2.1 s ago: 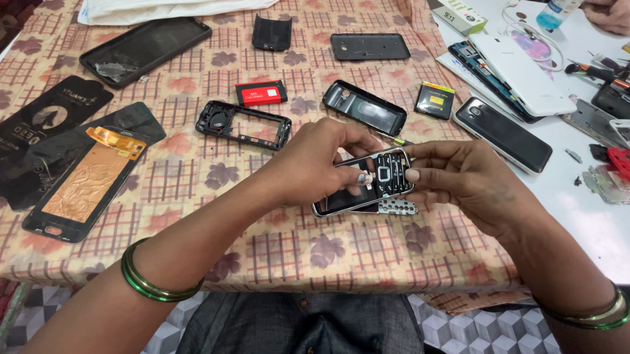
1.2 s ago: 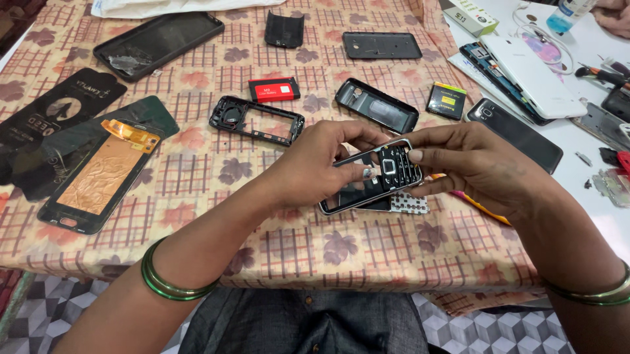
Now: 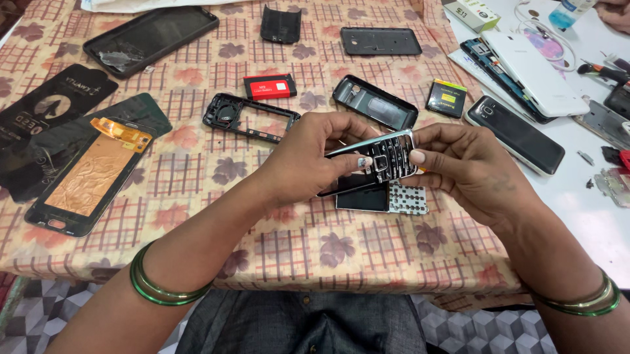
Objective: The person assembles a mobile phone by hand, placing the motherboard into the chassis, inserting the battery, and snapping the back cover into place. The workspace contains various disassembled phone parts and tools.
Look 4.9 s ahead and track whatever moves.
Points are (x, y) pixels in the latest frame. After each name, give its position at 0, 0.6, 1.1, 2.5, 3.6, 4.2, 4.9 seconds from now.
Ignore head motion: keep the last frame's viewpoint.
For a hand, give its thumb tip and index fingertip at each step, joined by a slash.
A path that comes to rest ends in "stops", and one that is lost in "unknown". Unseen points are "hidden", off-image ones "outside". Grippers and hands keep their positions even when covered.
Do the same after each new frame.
silver-edged phone front housing: (368, 164) (368, 166) (369, 168) (368, 167) (374, 155) (396, 119) (365, 102)
black phone keypad: (393, 158) (394, 159) (393, 167) (400, 160) (398, 151) (429, 143) (392, 131)
left hand: (364, 162)/(376, 139) (368, 161)/(381, 146) (371, 166)/(381, 160) (374, 164)/(383, 136) (371, 151)/(377, 134) (360, 95)/(361, 115) (362, 128)/(366, 107)
right hand: (414, 152)/(401, 146) (417, 152)/(402, 129) (419, 152)/(408, 144) (424, 144)/(411, 130) (413, 157)/(412, 126) (448, 142)/(453, 136) (443, 115)/(430, 102)

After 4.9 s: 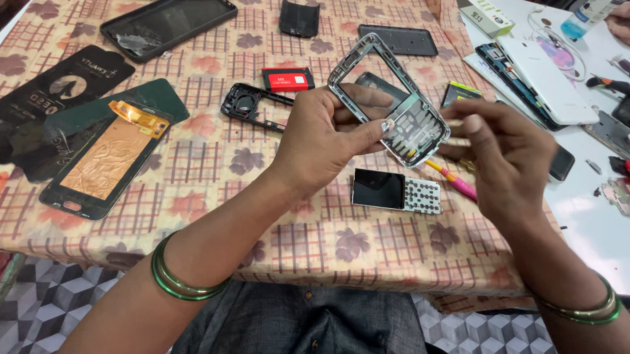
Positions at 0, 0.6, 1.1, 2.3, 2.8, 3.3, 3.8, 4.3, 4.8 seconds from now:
silver-edged phone front housing: (388, 100) (380, 117) (376, 124) (360, 112) (360, 119) (369, 121) (364, 99) (367, 98) (362, 102)
black phone keypad: (413, 131) (405, 149) (397, 153) hidden hidden hidden (422, 98) (392, 116) (409, 123)
left hand: (383, 126)/(388, 105) (394, 133)/(394, 109) (390, 130)/(390, 122) (370, 110)/(372, 106) (372, 113)/(373, 113) (377, 121)/(381, 110) (367, 98)/(376, 93) (364, 94)/(373, 85) (359, 93)/(374, 91)
right hand: (465, 117)/(453, 104) (433, 148)/(429, 137) (429, 155)/(419, 142) (347, 350)/(326, 330) (344, 352)/(336, 333) (436, 310)/(441, 312) (433, 105)/(437, 95) (394, 145)/(392, 131) (428, 127)/(436, 120)

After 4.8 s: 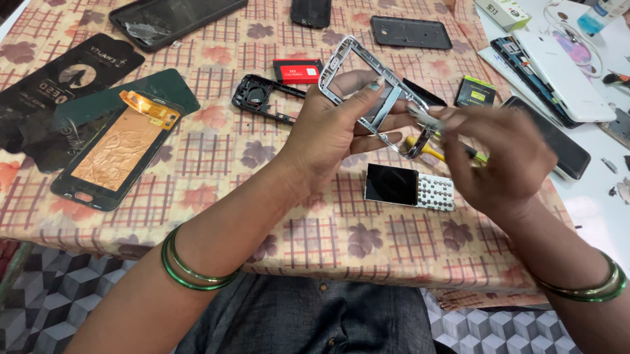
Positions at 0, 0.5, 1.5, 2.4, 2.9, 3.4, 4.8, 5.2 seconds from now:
silver-edged phone front housing: (376, 96) (381, 109) (376, 101) (387, 103) (389, 106) (396, 137) (317, 164) (317, 164)
black phone keypad: (426, 118) (445, 110) (398, 132) (408, 132) (412, 135) (425, 141) (337, 166) (338, 168)
left hand: (374, 87)/(389, 85) (379, 95)/(396, 103) (373, 82)/(394, 101) (401, 121)/(400, 103) (401, 107)/(396, 108) (396, 133)/(406, 104) (318, 151)/(327, 139) (322, 157)/(331, 141)
right hand: (445, 123)/(454, 115) (464, 115)/(475, 96) (402, 160)/(398, 148) (413, 163)/(407, 145) (418, 151)/(418, 139) (434, 139)/(430, 122) (353, 170)/(345, 151) (366, 171)/(354, 142)

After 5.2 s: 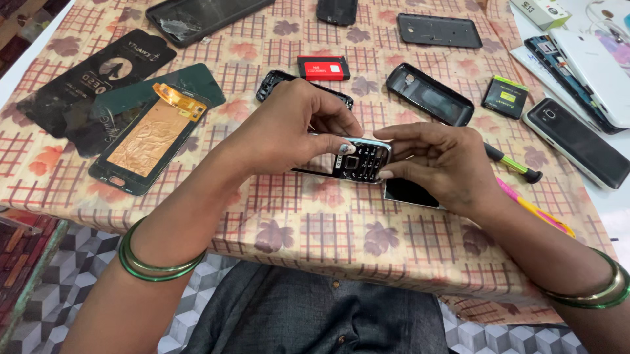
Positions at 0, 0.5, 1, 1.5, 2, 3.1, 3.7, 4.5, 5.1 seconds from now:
silver-edged phone front housing: (343, 157) (347, 153) (349, 156) (349, 156) (330, 171) (321, 176) stops
black phone keypad: (363, 161) (369, 156) (369, 161) (368, 162) (349, 179) (347, 184) stops
phone motherboard with screen: (418, 194) (418, 194) (418, 194) (418, 194) (418, 194) (418, 194) (439, 173) (479, 55) (438, 69)
left hand: (346, 151)/(356, 135) (348, 145)/(357, 128) (340, 162)/(354, 141) (339, 162)/(351, 143) (326, 179)/(342, 183) (348, 163)/(361, 142) (434, 163)/(433, 143) (417, 80)/(412, 74) (414, 85)/(412, 78)
right hand: (390, 167)/(379, 138) (394, 170)/(389, 123) (391, 173)/(387, 139) (392, 169)/(387, 154) (379, 200)/(369, 188) (459, 174)/(449, 153) (441, 208)/(440, 169) (497, 122)/(495, 122) (473, 130)/(471, 115)

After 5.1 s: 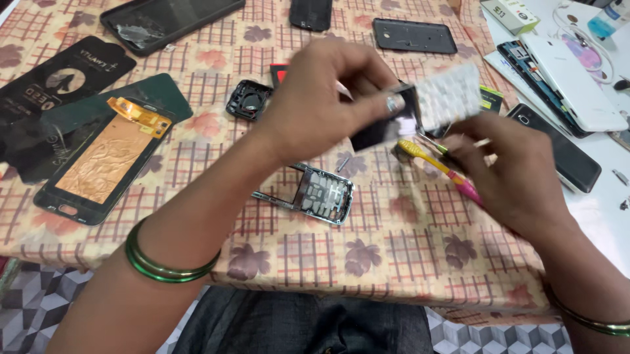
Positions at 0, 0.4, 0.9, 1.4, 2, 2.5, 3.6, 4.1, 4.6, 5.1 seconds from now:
silver-edged phone front housing: (300, 189) (300, 189) (300, 189) (300, 189) (300, 189) (300, 189) (322, 197) (359, 170) (370, 141) (384, 128)
black phone keypad: (325, 196) (325, 196) (325, 196) (325, 196) (325, 196) hidden hidden hidden (397, 157) (410, 149)
phone motherboard with screen: (413, 106) (418, 142) (432, 163) (323, 190) (253, 192) (253, 196) (298, 205) (349, 175) (357, 139) (369, 123)
left hand: (391, 100)/(389, 92) (402, 138)/(402, 126) (424, 164)/(419, 149) (239, 121)/(235, 120) (238, 154)/(238, 131) (245, 173)/(251, 138) (273, 212)/(288, 184) (303, 166)/(307, 164) (343, 101)/(344, 116) (349, 91)/(358, 101)
right hand: (452, 144)/(450, 127) (467, 148)/(451, 126) (439, 162)/(443, 145) (363, 196)/(363, 192) (300, 207)/(291, 192) (314, 216)/(297, 201) (355, 235)/(328, 201) (375, 189)/(365, 167) (403, 148)/(393, 129) (419, 139)/(407, 119)

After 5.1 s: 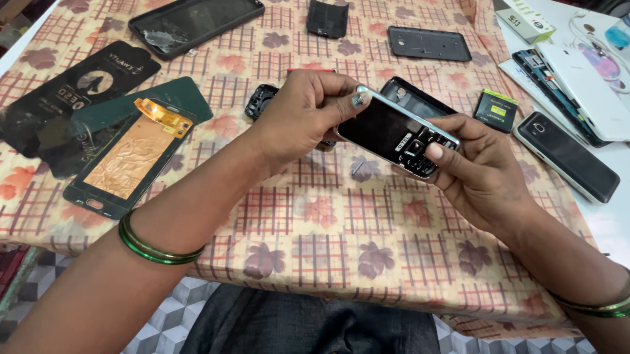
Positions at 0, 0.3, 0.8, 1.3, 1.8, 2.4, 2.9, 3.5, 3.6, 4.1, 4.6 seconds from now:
silver-edged phone front housing: (397, 134) (388, 128) (415, 100) (372, 104) (342, 59) (359, 77) (342, 56) (313, 47) (309, 39) (309, 45) (348, 86)
black phone keypad: (423, 154) (414, 152) (437, 128) hidden hidden hidden hidden hidden hidden hidden hidden
phone motherboard with screen: (387, 130) (377, 123) (406, 101) (367, 99) (343, 55) (361, 76) (334, 52) (310, 45) (309, 38) (305, 43) (349, 85)
red phone battery: (307, 71) (307, 71) (307, 71) (307, 71) (307, 71) (307, 71) (307, 71) (307, 71) (307, 71) (368, 69) (440, 66)
left hand: (365, 98)/(373, 107) (354, 83)/(364, 93) (343, 66)/(380, 82) (380, 109)/(400, 93) (334, 50)/(358, 43) (350, 67)/(379, 67) (316, 45)/(354, 44) (304, 38)/(322, 30) (294, 30)/(310, 23) (304, 43)/(321, 25) (359, 94)/(375, 77)
right hand: (433, 145)/(421, 126) (428, 166)/(410, 124) (452, 138)/(453, 111) (410, 144)/(393, 125) (492, 88)/(492, 50) (376, 162)/(401, 95) (368, 87)/(354, 73) (346, 101)/(394, 23) (365, 76)/(378, 21) (321, 97)/(316, 84) (445, 91)/(456, 67)

